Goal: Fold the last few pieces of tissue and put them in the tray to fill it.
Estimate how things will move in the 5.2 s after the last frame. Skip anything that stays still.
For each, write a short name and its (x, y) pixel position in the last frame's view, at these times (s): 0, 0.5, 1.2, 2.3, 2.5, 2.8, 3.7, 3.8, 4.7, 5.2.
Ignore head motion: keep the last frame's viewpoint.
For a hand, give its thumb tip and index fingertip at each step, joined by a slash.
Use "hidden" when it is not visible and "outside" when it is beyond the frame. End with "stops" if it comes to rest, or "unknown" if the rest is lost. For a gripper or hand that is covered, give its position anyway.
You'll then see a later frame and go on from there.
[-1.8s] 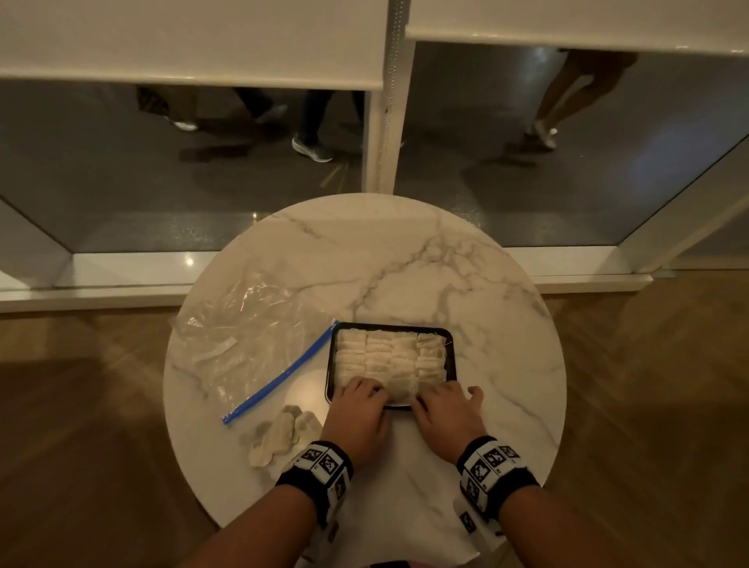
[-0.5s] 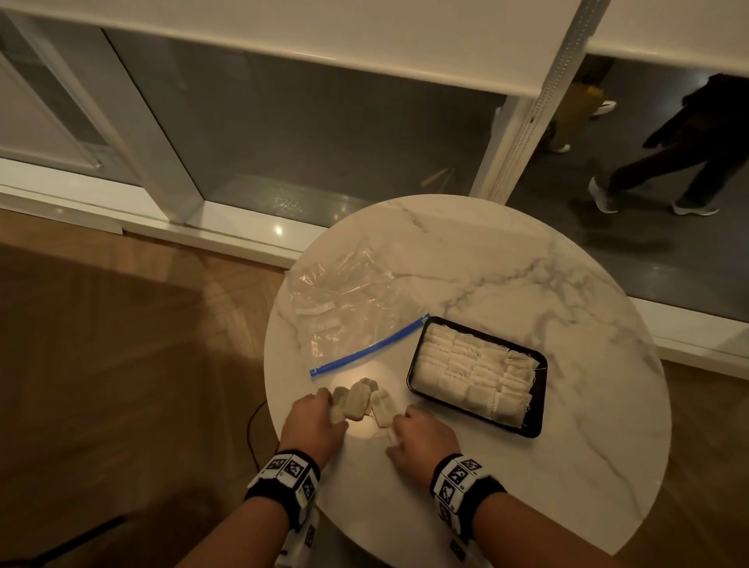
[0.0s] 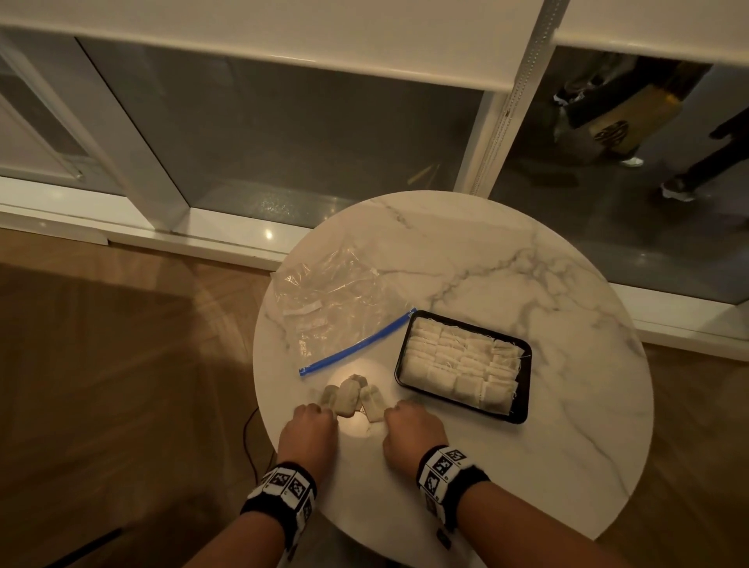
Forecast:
small white tissue piece: (328, 398) (326, 414) (347, 441) (350, 455) (349, 456) (339, 485) hidden hidden (428, 392) (439, 372)
left hand: (326, 422)/(328, 423) (336, 450)/(330, 438) (342, 511)/(342, 475) (339, 509)/(337, 490) (331, 519)/(336, 486) (316, 518)/(314, 519) (338, 491)/(342, 491) (355, 460)/(359, 457) (413, 384)/(413, 379) (414, 400)/(421, 381)
right hand: (393, 430)/(390, 420) (423, 377)/(422, 372) (419, 369)/(410, 362) (415, 361)/(421, 344) (415, 370)/(415, 361) (388, 418)/(386, 411) (386, 451)/(384, 441) (381, 454)/(377, 433) (423, 395)/(421, 401) (443, 376)/(444, 367)

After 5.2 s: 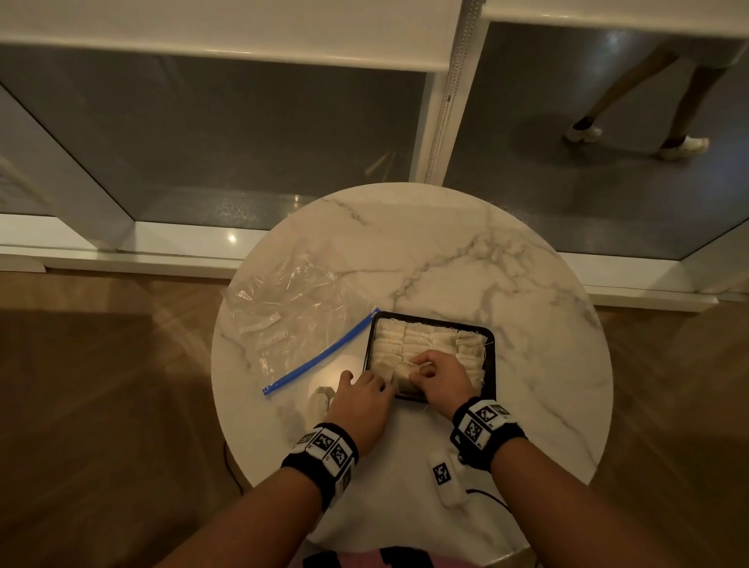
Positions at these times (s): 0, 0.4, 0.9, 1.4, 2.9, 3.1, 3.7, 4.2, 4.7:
small white tissue piece: (343, 413) (343, 413) (343, 413) (343, 413) (374, 389) (382, 387) (438, 363) (432, 364) (432, 359)
left hand: (383, 404)/(390, 383) (387, 399)/(395, 385) (397, 397)/(394, 390) (329, 402)/(328, 400) (365, 392)/(375, 387) (371, 382)/(380, 379) (392, 388)/(394, 384) (415, 370)/(416, 374) (426, 349)/(429, 351)
right hand: (411, 375)/(410, 366) (413, 386)/(409, 375) (412, 383)/(411, 367) (397, 400)/(391, 397) (378, 391)/(371, 385) (390, 385)/(387, 385) (436, 355)/(436, 355) (445, 364)/(444, 354) (440, 355)/(454, 336)

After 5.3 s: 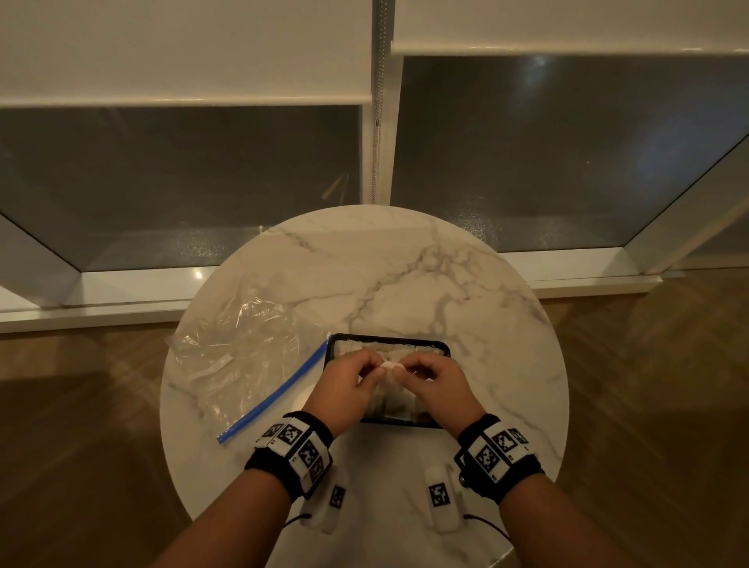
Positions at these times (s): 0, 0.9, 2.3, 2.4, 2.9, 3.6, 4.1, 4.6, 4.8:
small white tissue piece: (392, 370) (392, 397) (383, 401) hidden hidden hidden hidden hidden hidden
small white tissue piece: (273, 457) (273, 457) hidden hidden (270, 452) (274, 445) (308, 424) (313, 409) (316, 393)
left hand: (386, 368)/(389, 370) (373, 412)/(374, 410) (342, 402)/(345, 398) (323, 405)/(327, 402) (285, 439)/(263, 461) (285, 442)/(280, 444) (294, 418)/(296, 401) (303, 391)/(313, 377) (304, 382)/(312, 374)
right hand: (395, 370)/(392, 369) (391, 392)/(391, 386) (380, 407)/(380, 417) (381, 409)/(381, 418) (377, 422)/(370, 425) (351, 426)/(343, 427) (335, 410)/(331, 405) (350, 387)/(335, 385) (354, 382)/(349, 381)

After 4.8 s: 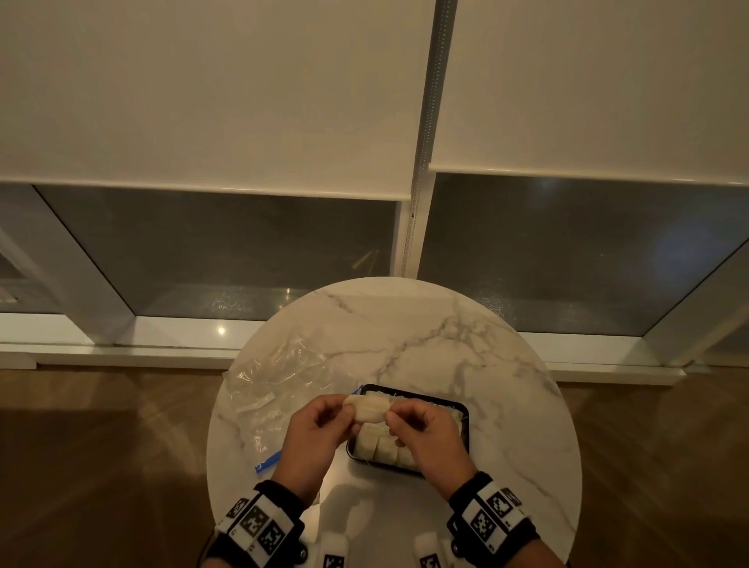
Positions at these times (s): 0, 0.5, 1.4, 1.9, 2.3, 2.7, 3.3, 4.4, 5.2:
small white tissue piece: (369, 408) (417, 424) (436, 443) (426, 443) (425, 438) (417, 441) (417, 441) hidden hidden
small greyish tissue piece: (312, 477) (312, 477) (312, 477) (312, 477) (312, 477) (312, 477) (312, 477) (344, 459) (382, 426)
left hand: (349, 410)/(356, 405) (364, 420)/(370, 414) (412, 467)/(416, 456) (416, 473)/(412, 466) (417, 470)/(411, 468) (407, 467)/(407, 469) (313, 493)/(297, 472) (334, 452)/(336, 441) (375, 429)/(380, 432)
right hand: (388, 415)/(385, 413) (426, 421)/(427, 427) (443, 444)/(443, 446) (433, 449)/(433, 450) (436, 447)/(437, 443) (426, 460)/(432, 477) (427, 463)/(431, 485) (360, 450)/(359, 431) (382, 423)/(378, 426)

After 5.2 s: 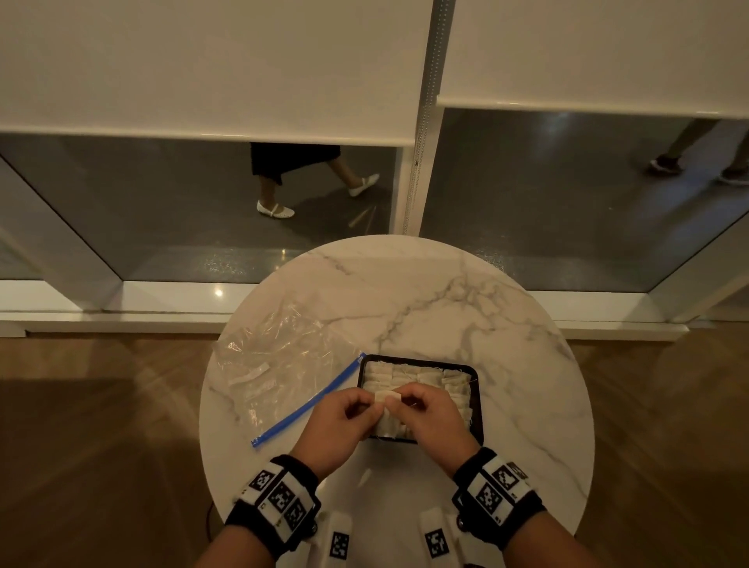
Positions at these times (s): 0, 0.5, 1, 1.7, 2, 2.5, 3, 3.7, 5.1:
small greyish tissue piece: (387, 402) (397, 402) (403, 400) (410, 383) (410, 383) (456, 396) (457, 416) (459, 429) (461, 432)
left hand: (380, 405)/(386, 408) (375, 397)/(378, 384) (397, 382)/(404, 368) (407, 383)/(410, 382) (406, 380)/(409, 380) (393, 398)/(396, 387) (448, 459)/(460, 432) (438, 445)/(440, 439) (399, 438)/(391, 446)
right hand: (387, 398)/(383, 402) (403, 406)/(401, 408) (410, 415)/(412, 405) (412, 386)/(415, 383) (411, 382)/(411, 378) (461, 387)/(464, 386) (470, 416)/(469, 416) (470, 417)/(461, 419) (446, 458)/(446, 457)

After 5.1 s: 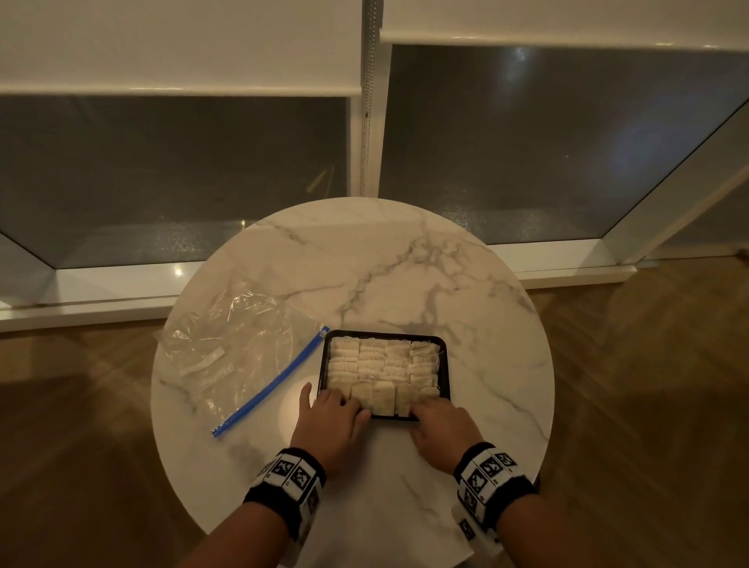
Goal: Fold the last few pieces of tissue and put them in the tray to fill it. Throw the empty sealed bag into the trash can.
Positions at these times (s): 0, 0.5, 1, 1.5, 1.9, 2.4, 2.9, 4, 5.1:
clear zip bag with blue seal: (239, 354) (239, 354) (239, 354) (226, 340) (186, 307) (181, 258) (363, 256) (733, 492) (533, 472)
black plastic tray: (384, 375) (384, 375) (382, 370) (368, 365) (356, 365) (329, 359) (337, 366) (337, 366) hidden
left hand: (365, 409)/(359, 417) (386, 416)/(379, 414) (263, 414)/(237, 375) (229, 401)/(232, 396) (190, 370)/(192, 371) (195, 334)/(200, 341) (324, 300)/(357, 334) (625, 466)/(663, 472) (525, 487)/(516, 480)
right hand: (414, 422)/(414, 420) (403, 425)/(400, 410) (418, 426)/(415, 415) (402, 415)/(398, 409) (393, 407)/(385, 406) (363, 399)/(354, 398) (427, 326)/(429, 285) (691, 555)/(719, 458) (516, 488)/(520, 486)

